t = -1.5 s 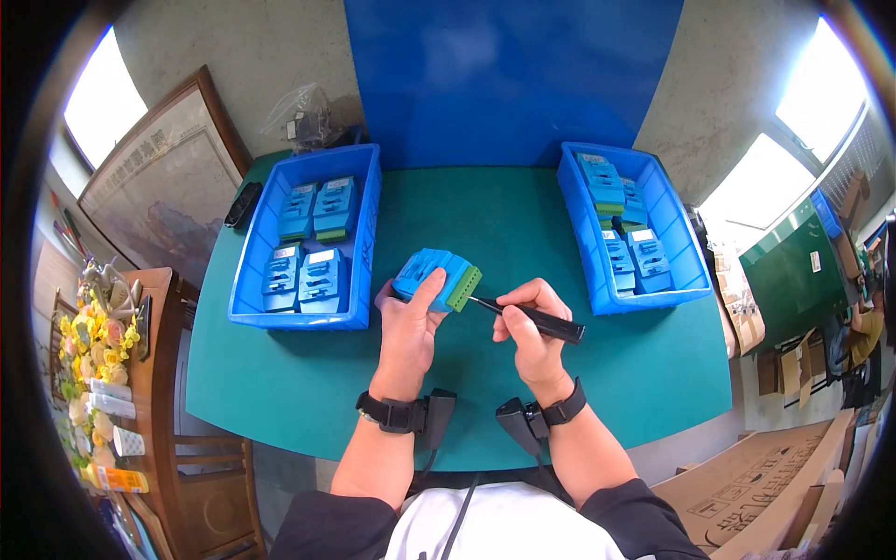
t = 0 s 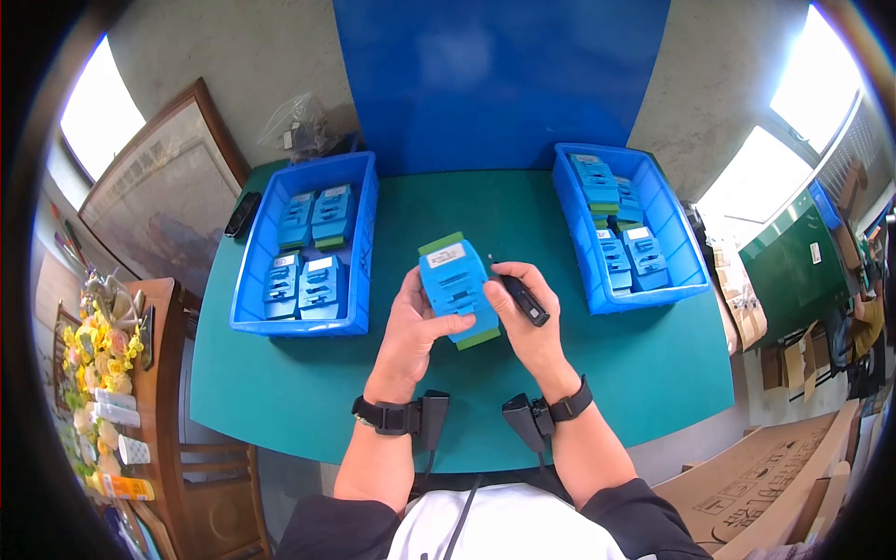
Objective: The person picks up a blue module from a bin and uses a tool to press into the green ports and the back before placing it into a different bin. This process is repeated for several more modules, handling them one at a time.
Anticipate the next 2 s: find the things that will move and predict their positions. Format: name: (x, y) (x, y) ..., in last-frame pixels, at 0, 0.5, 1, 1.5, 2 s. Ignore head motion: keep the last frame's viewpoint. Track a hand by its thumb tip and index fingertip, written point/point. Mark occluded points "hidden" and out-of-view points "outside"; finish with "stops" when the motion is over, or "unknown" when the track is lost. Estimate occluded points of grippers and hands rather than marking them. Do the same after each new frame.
blue module with green ports: (458, 290) (465, 273) (445, 277) (437, 279) (435, 279)
black screwdriver tool: (521, 295) (527, 294) (540, 292) (549, 301) (547, 309)
left hand: (471, 318)/(440, 258) (414, 264)/(461, 268) (417, 275)/(416, 262) (433, 285)/(397, 258) (441, 291)/(389, 258)
right hand: (487, 286)/(497, 268) (497, 288)/(507, 270) (552, 281)/(519, 259) (561, 272)/(518, 281) (558, 278)/(513, 294)

